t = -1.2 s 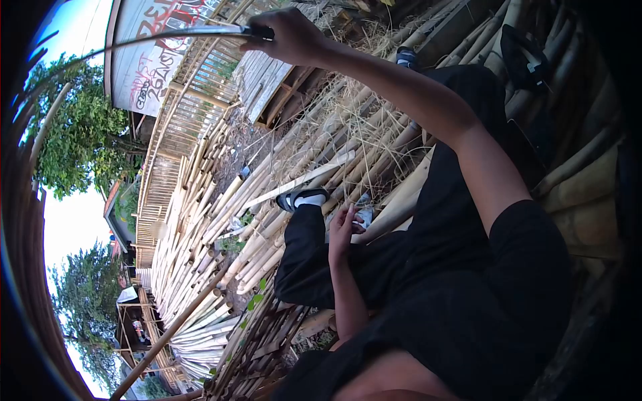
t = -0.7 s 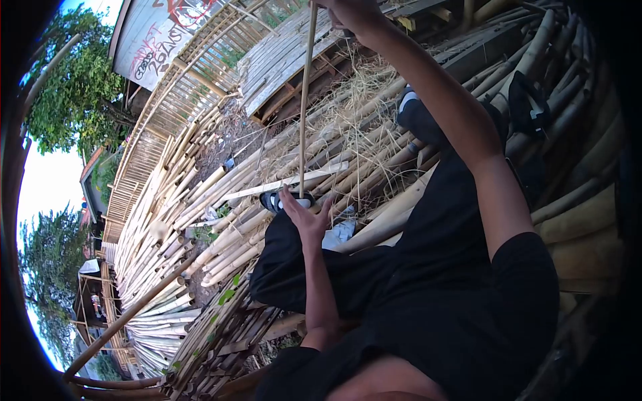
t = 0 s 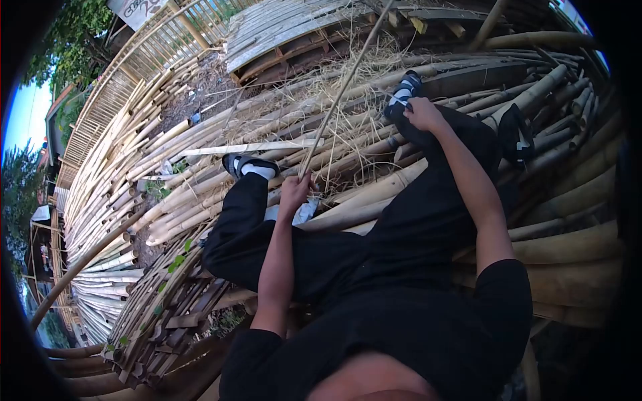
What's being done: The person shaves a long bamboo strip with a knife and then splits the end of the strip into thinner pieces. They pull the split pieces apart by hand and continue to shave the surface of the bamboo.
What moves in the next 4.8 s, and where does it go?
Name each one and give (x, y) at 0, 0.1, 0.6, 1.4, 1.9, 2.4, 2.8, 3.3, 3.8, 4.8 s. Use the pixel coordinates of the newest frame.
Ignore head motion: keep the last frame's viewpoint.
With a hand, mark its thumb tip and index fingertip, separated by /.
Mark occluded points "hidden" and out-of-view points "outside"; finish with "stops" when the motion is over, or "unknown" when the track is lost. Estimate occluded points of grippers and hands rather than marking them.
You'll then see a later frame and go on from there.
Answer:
long thin bamboo strip: (344, 88) (335, 85) (272, 105) (284, 103) (315, 125) (334, 131) (368, 124) (279, 101) (270, 94) (264, 96)
black-handled knife: (405, 104) (397, 122) (388, 136) (384, 151) (372, 180) (372, 181) (370, 179) (322, 160) (285, 161) (278, 159)
left hand: (309, 168)/(313, 187) (310, 164)/(315, 182) (292, 155)/(302, 168) (292, 159)/(302, 168) (284, 173)/(281, 183) (292, 179)/(288, 187) (304, 183)/(298, 195) (283, 149)/(299, 161) (278, 145)/(285, 159) (271, 146)/(278, 159)
right hand: (405, 112)/(410, 112) (402, 124)/(404, 124) (395, 145)/(401, 143) (392, 157)/(398, 155) (388, 179)/(386, 179) (383, 185)/(392, 182) (382, 183)/(392, 184) (319, 164)/(327, 162) (303, 161)/(316, 158) (392, 128)/(395, 126)

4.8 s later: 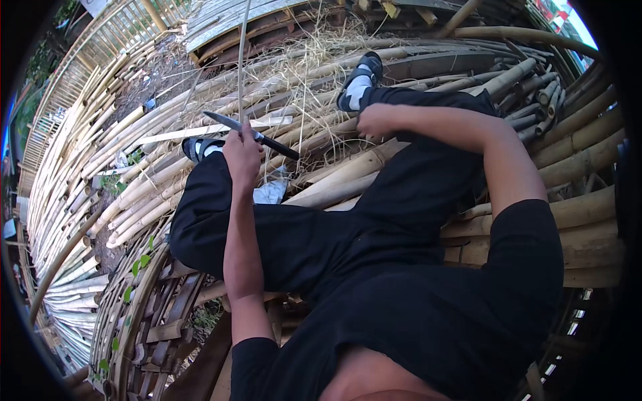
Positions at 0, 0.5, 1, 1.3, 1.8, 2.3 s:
right hand: (369, 105)/(371, 103) (364, 110)/(370, 109) (335, 72)/(346, 62) (296, 161)/(304, 158) (319, 136)/(323, 128) (398, 62)/(420, 69)

